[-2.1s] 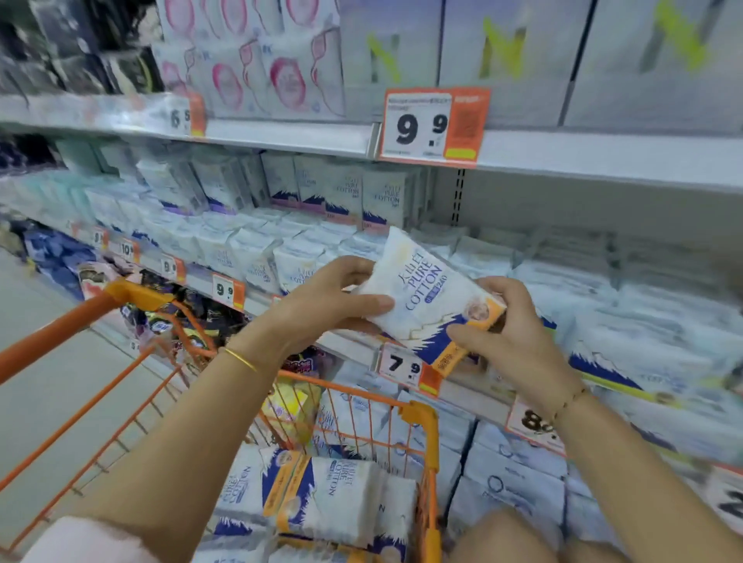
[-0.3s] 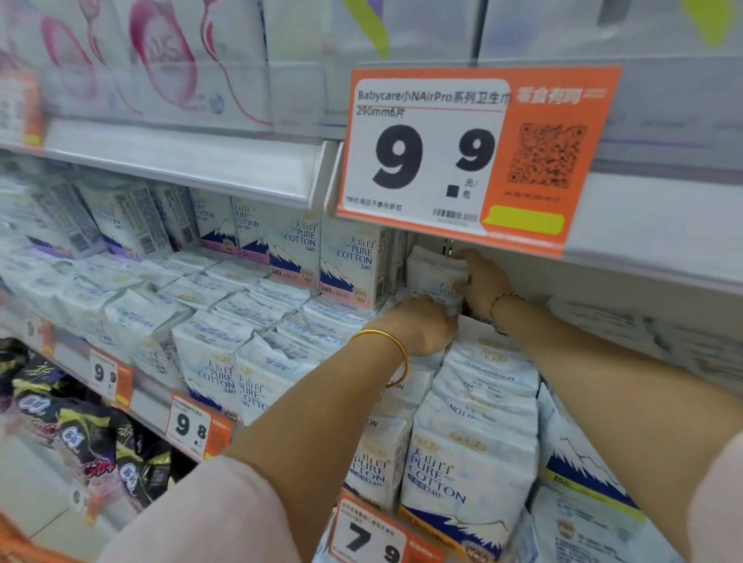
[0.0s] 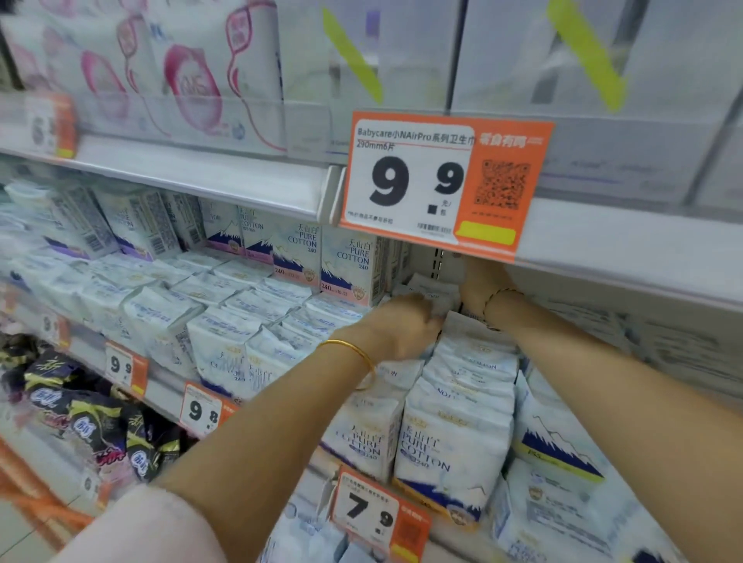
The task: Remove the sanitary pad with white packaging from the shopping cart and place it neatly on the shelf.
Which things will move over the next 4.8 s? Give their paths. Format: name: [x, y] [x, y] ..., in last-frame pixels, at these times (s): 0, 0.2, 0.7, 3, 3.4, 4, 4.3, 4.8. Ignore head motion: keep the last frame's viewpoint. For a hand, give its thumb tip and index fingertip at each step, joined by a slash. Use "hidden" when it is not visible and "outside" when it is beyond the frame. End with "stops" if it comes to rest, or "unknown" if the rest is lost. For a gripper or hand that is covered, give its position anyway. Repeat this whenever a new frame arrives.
white Pure Cotton sanitary pad pack: outside outside outside hidden hidden [471, 289] [473, 285] [481, 306]
left hand: [436, 312]/[424, 318] [361, 360]/[374, 343] outside unknown
right hand: [471, 287]/[465, 288] [410, 344]/[373, 312] outside unknown

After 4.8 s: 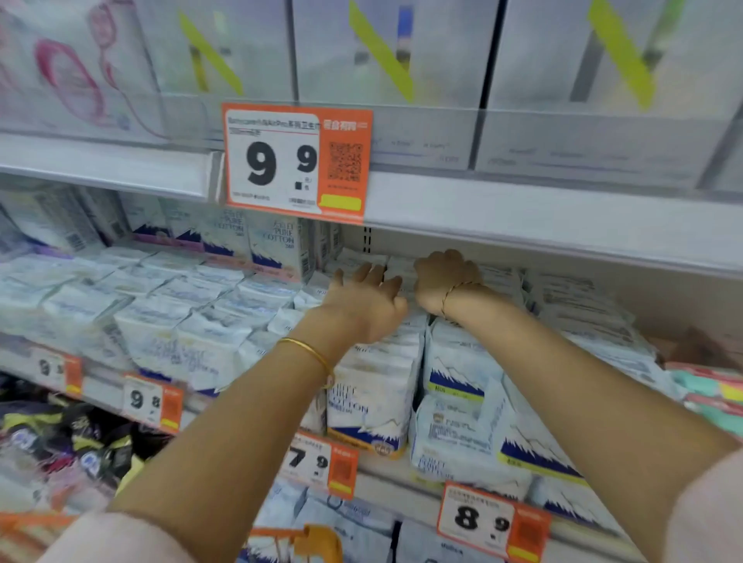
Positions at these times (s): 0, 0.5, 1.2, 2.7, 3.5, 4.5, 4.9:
white Pure Cotton sanitary pad pack: hidden outside outside [370, 226] [355, 228] stops
left hand: [394, 294]/[397, 272] [110, 559]/[153, 551] outside [338, 271]/[344, 246] [357, 260]/[356, 238] outside outside
right hand: [425, 287]/[418, 274] outside/[175, 552] outside/[243, 536] [378, 233]/[401, 213] [376, 228]/[379, 227] outside/[208, 539] [252, 559]/[228, 530]

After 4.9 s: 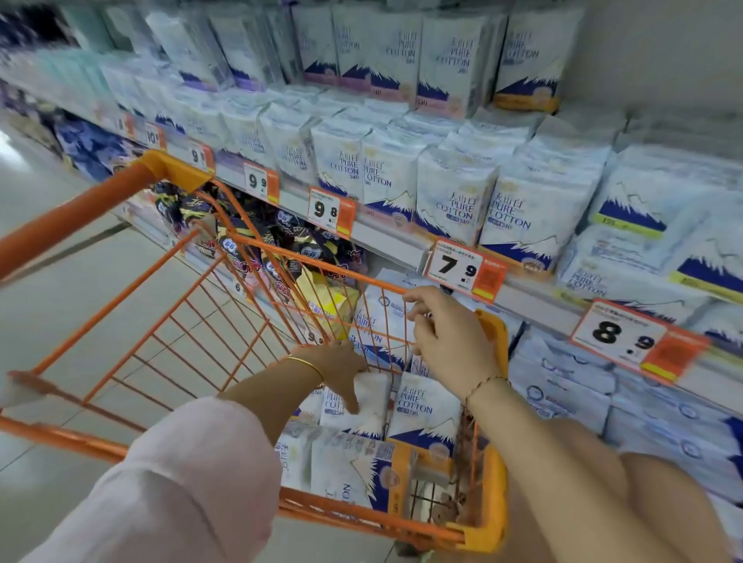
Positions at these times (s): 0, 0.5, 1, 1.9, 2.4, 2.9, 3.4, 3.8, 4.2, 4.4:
white Pure Cotton sanitary pad pack: [355, 406] [463, 242] [642, 86] [607, 69] [619, 58] stops
white Pure Cotton sanitary pad pack: [424, 418] [424, 418] [424, 418] [424, 418] [424, 418] [424, 418] [427, 426] [405, 383] [534, 120] [569, 60]
left hand: [356, 412]/[363, 367] [467, 224]/[469, 177] [546, 108]/[534, 80] [552, 104]/[555, 83] [454, 182]/[452, 202] [401, 394]/[384, 393] [443, 414]/[415, 400] [419, 379]/[408, 346] [509, 112]/[514, 95] [507, 97]/[497, 93]
right hand: [422, 310]/[402, 291] [504, 209]/[493, 216] [646, 68]/[668, 85] [618, 90]/[638, 78] [481, 188]/[471, 156] [425, 316]/[398, 301] [441, 310]/[419, 287] [489, 258]/[487, 229] [533, 129]/[535, 129] [559, 50]/[589, 63]

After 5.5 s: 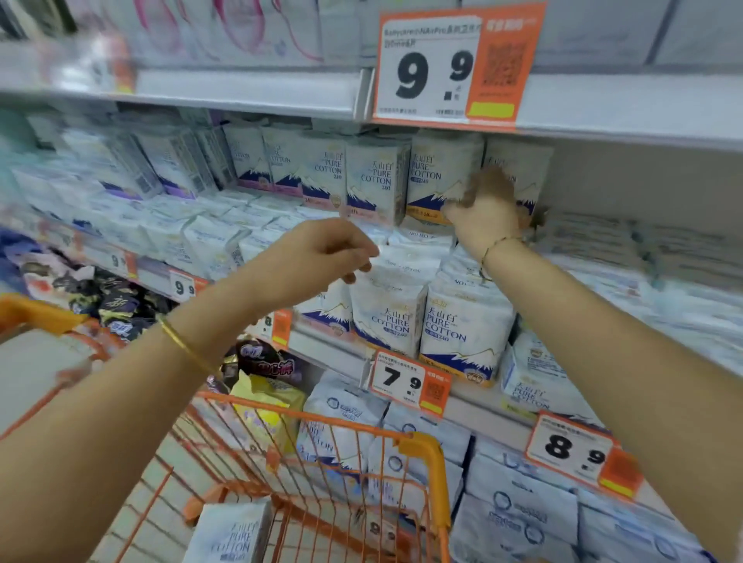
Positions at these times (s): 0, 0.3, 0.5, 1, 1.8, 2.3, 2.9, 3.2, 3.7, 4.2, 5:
white Pure Cotton sanitary pad pack: [441, 178] [434, 203] [434, 203] [434, 203] [434, 203] hidden hidden hidden hidden hidden hidden
white Pure Cotton sanitary pad pack: [230, 533] [230, 533] [230, 533] outside [439, 237] [434, 185] [434, 186] [434, 186] [434, 186] [434, 186] hidden
white Pure Cotton sanitary pad pack: outside outside outside outside outside outside outside outside outside [215, 539] [426, 185]
left hand: [365, 251]/[377, 256] [272, 518]/[274, 524] [253, 550]/[264, 498] outside/[246, 506] [381, 243]/[372, 220] [403, 239]/[403, 211] [337, 284]/[350, 292] [241, 558]/[245, 548] outside [233, 518]/[258, 478] [393, 235]/[390, 215]
right hand: [450, 198]/[464, 181] [286, 443]/[274, 427] [316, 465]/[297, 450] [339, 459]/[317, 443] [428, 237]/[440, 239] [434, 185]/[484, 164] [422, 228]/[438, 213] [271, 484]/[265, 472] [304, 502]/[291, 502] [312, 444]/[307, 426] [413, 183]/[449, 187]

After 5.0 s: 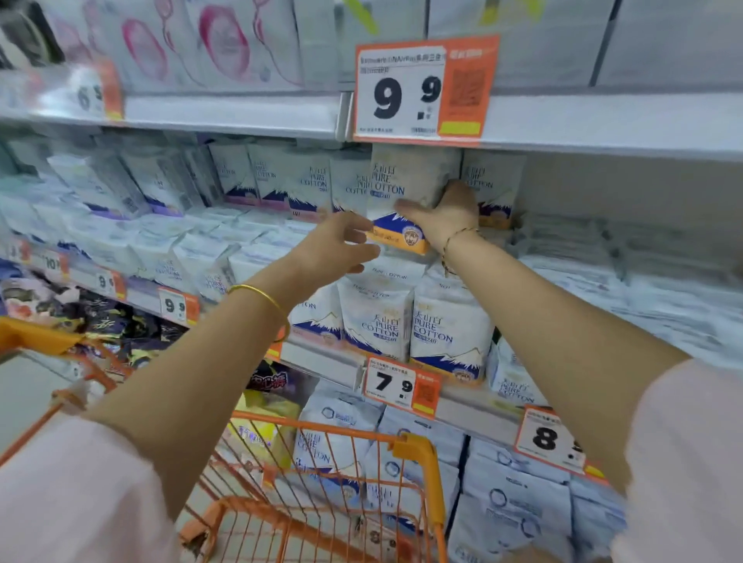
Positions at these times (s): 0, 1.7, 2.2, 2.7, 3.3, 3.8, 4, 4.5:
white Pure Cotton sanitary pad pack: [406, 197] [402, 213] [402, 213] [402, 213] [402, 213] hidden hidden hidden
white Pure Cotton sanitary pad pack: hidden hidden hidden outside [399, 323] [392, 220] stops
right hand: [394, 196]/[428, 197] [322, 485]/[301, 482] [324, 465]/[305, 460] [293, 466]/[282, 472] [422, 321]/[427, 304] [399, 241]/[419, 242] [397, 241]/[427, 232] [385, 237]/[419, 218]

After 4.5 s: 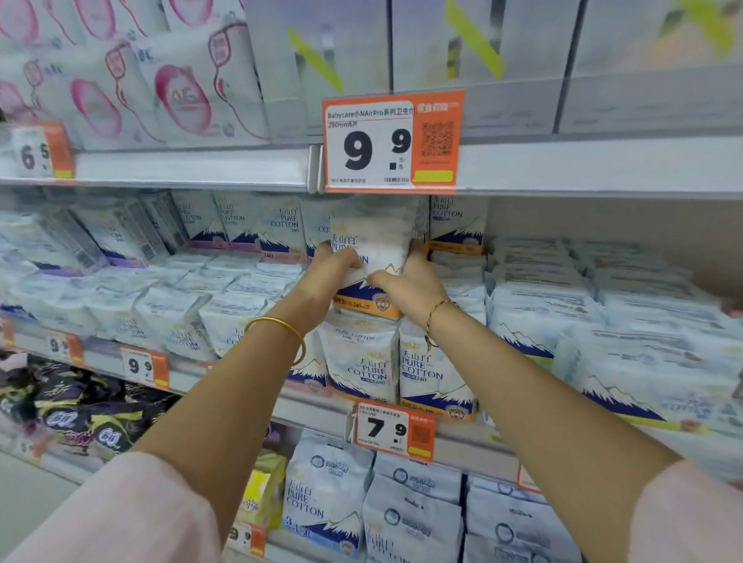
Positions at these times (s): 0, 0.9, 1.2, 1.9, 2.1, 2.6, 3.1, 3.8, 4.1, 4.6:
left hand: [355, 264]/[344, 255] [339, 256]/[338, 233] [344, 271]/[344, 237] [341, 275]/[324, 235] [330, 273]/[312, 239] [375, 356]/[382, 330] [377, 356]/[385, 327] [482, 340]/[499, 303] [628, 387]/[603, 317] [567, 291]/[554, 278]
right hand: [363, 277]/[395, 253] [381, 262]/[413, 251] [378, 266]/[409, 256] [371, 281]/[413, 251] [374, 284]/[416, 250] [444, 352]/[435, 327] [455, 357]/[435, 326] [654, 341]/[612, 301] [672, 362]/[662, 350] [618, 293]/[620, 283]

